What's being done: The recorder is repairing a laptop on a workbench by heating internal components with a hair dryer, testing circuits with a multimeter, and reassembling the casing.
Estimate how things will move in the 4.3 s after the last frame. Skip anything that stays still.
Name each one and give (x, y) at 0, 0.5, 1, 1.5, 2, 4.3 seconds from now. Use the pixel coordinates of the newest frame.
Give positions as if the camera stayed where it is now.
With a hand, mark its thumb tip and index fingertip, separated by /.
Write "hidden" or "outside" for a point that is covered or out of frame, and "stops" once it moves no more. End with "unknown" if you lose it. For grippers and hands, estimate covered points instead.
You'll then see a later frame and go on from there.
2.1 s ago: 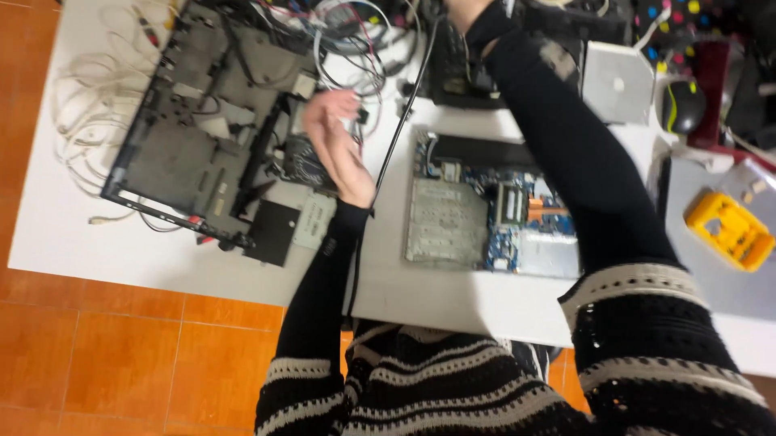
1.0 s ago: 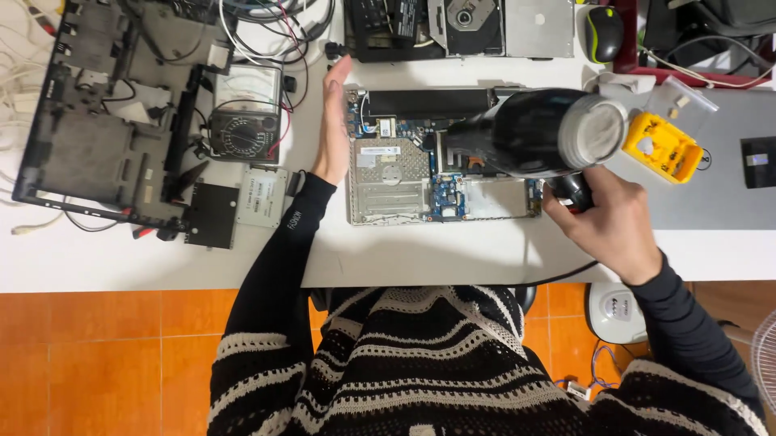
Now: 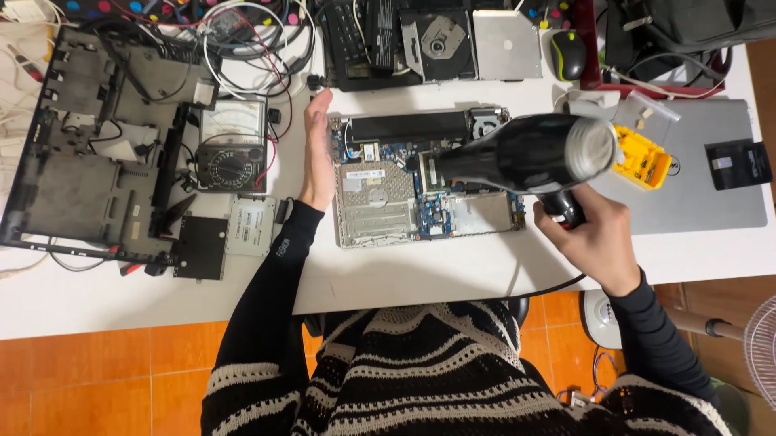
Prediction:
black hair dryer: (533, 154) (532, 151) (479, 131) (389, 88) (474, 211) (497, 216)
left hand: (316, 119)/(326, 91) (317, 120)/(326, 90) (311, 119)/(324, 87) (290, 116)/(312, 83) (290, 116)/(316, 84) (482, 259)/(476, 214)
right hand: (542, 211)/(553, 188) (534, 208)/(546, 191) (492, 189)/(505, 176) (429, 158)/(430, 115) (509, 261)/(507, 238) unknown

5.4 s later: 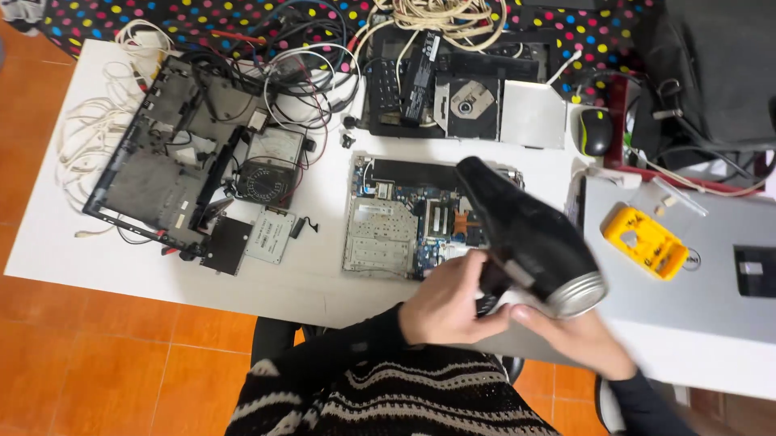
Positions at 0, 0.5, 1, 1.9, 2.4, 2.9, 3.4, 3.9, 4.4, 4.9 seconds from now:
black hair dryer: (533, 242) (622, 262) (536, 262) (535, 246) (462, 195) (409, 157) (416, 189) (456, 276) (557, 272) (554, 254)
left hand: (512, 317)/(501, 266) (453, 250)/(460, 200) (433, 247)/(432, 195) (425, 242)/(420, 173) (318, 138)/(350, 117) (324, 151)/(352, 124) (341, 149)/(367, 136) (351, 148)/(374, 140) (317, 139)/(352, 116) (313, 136)/(355, 111)
right hand: (519, 300)/(524, 247) (571, 282)/(576, 278) (519, 289)/(537, 265) (515, 278)/(527, 257) (460, 235)/(480, 212) (411, 197)/(429, 168) (412, 228)/(430, 206) (455, 311)/(466, 274) (529, 305)/(554, 284) (534, 285)/(552, 265)

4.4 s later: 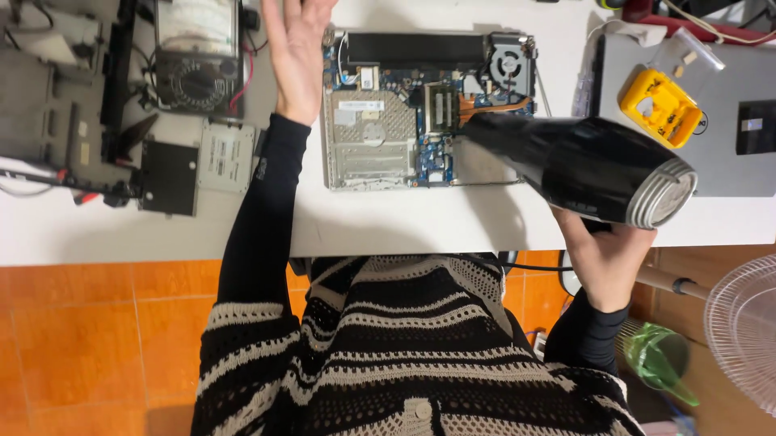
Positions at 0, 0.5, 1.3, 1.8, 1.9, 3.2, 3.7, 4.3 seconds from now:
black hair dryer: (588, 167) (584, 146) (626, 68) (666, 124) (670, 136) (560, 201) (568, 140) (484, 87)
left hand: (263, 11)/outside (260, 3)/outside outside (282, 0)/outside (281, 1)/outside (271, 8)/outside stops
right hand: (554, 206)/(584, 180) (559, 183)/(581, 160) (588, 114)/(634, 97) (621, 163)/(669, 143) (622, 173)/(671, 153) (557, 238)/(588, 187) (544, 178)/(567, 151) (480, 140)/(507, 106)

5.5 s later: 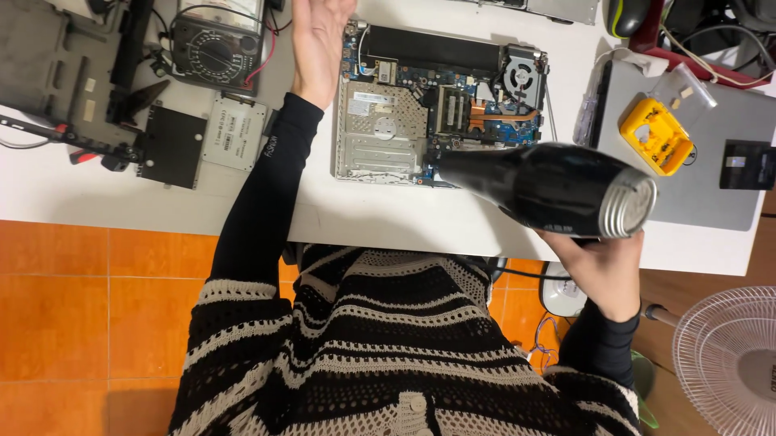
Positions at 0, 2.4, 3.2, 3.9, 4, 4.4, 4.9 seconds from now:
black hair dryer: (558, 189) outside hidden hidden hidden hidden hidden
red multimeter probe: hidden hidden hidden hidden hidden (687, 120) (515, 102)
black multimeter probe: hidden hidden hidden hidden hidden outside (454, 56)
left hand: outside (279, 89)/(247, 42) outside unknown
right hand: (540, 222)/(562, 189) outside outside (676, 111)/(653, 100) (707, 141)/(679, 125) (712, 138)/(683, 116) (529, 96)/(512, 101)

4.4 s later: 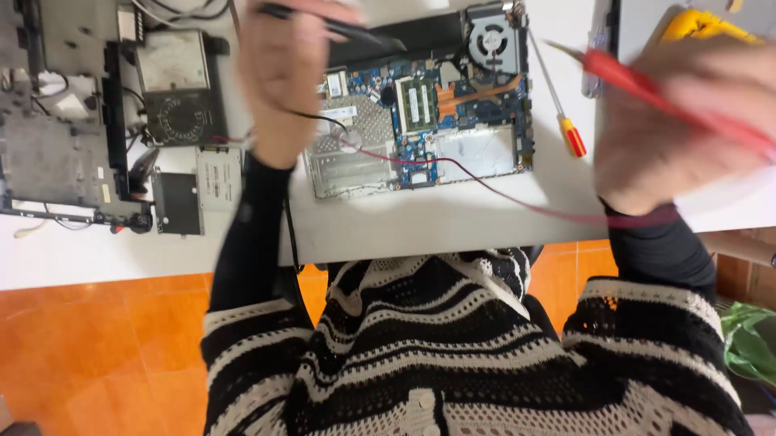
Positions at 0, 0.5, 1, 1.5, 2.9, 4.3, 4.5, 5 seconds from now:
red multimeter probe: (661, 97) (479, 88) (462, 91) (449, 105) (433, 143) stops
black multimeter probe: (333, 27) (383, 66) (395, 66) (399, 69) (399, 79) (398, 90) stops
left hand: (309, 28)/(328, 14) (380, 56)/(386, 50) (399, 59)/(401, 45) (410, 79)/(410, 43) (411, 94)/(412, 55) (408, 98)/(412, 74) (407, 98)/(411, 74) (410, 99)/(409, 81)
right hand: (698, 121)/(660, 88) (491, 78)/(478, 85) (471, 83)/(458, 93) (455, 98)/(447, 106) (431, 160)/(425, 142) (437, 153)/(427, 134) stops

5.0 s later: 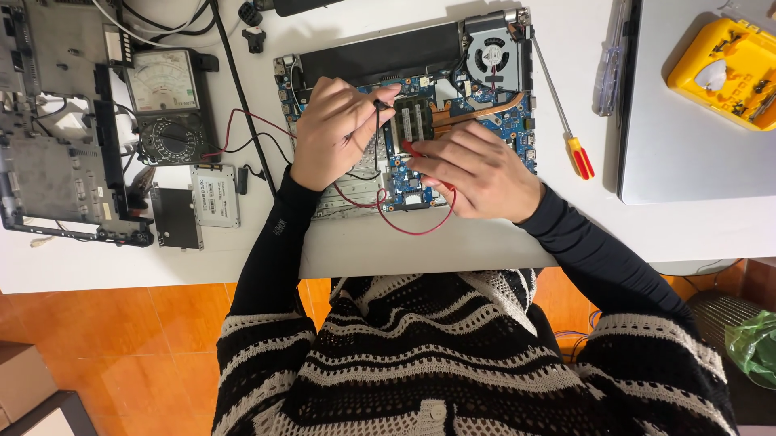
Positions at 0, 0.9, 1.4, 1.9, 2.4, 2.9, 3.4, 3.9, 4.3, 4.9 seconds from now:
red multimeter probe: (424, 159) (439, 140) (489, 111) (470, 114) (502, 78) (364, 107) (361, 67) (368, 84) (367, 82) (377, 75)
black multimeter probe: (381, 107) (386, 108) (368, 92) (388, 89) (337, 86) (306, 123) (259, 132) (304, 131) (332, 144) (331, 151)
left hand: (395, 111)/(392, 93) (399, 112)/(402, 87) (380, 94)/(375, 70) (395, 90)/(395, 72) (340, 91)/(341, 74) (339, 146)/(319, 108) (290, 130)/(254, 108) (323, 137)/(311, 120) (347, 152)/(331, 140) (348, 159)/(334, 144)
right hand: (423, 179)/(413, 160) (433, 148)/(430, 134) (494, 100)/(479, 110) (468, 106)/(459, 110) (494, 97)/(482, 73) (395, 134)/(346, 83) (338, 83)/(335, 44) (347, 75)/(373, 81) (350, 83)/(378, 88) (360, 75)/(383, 80)

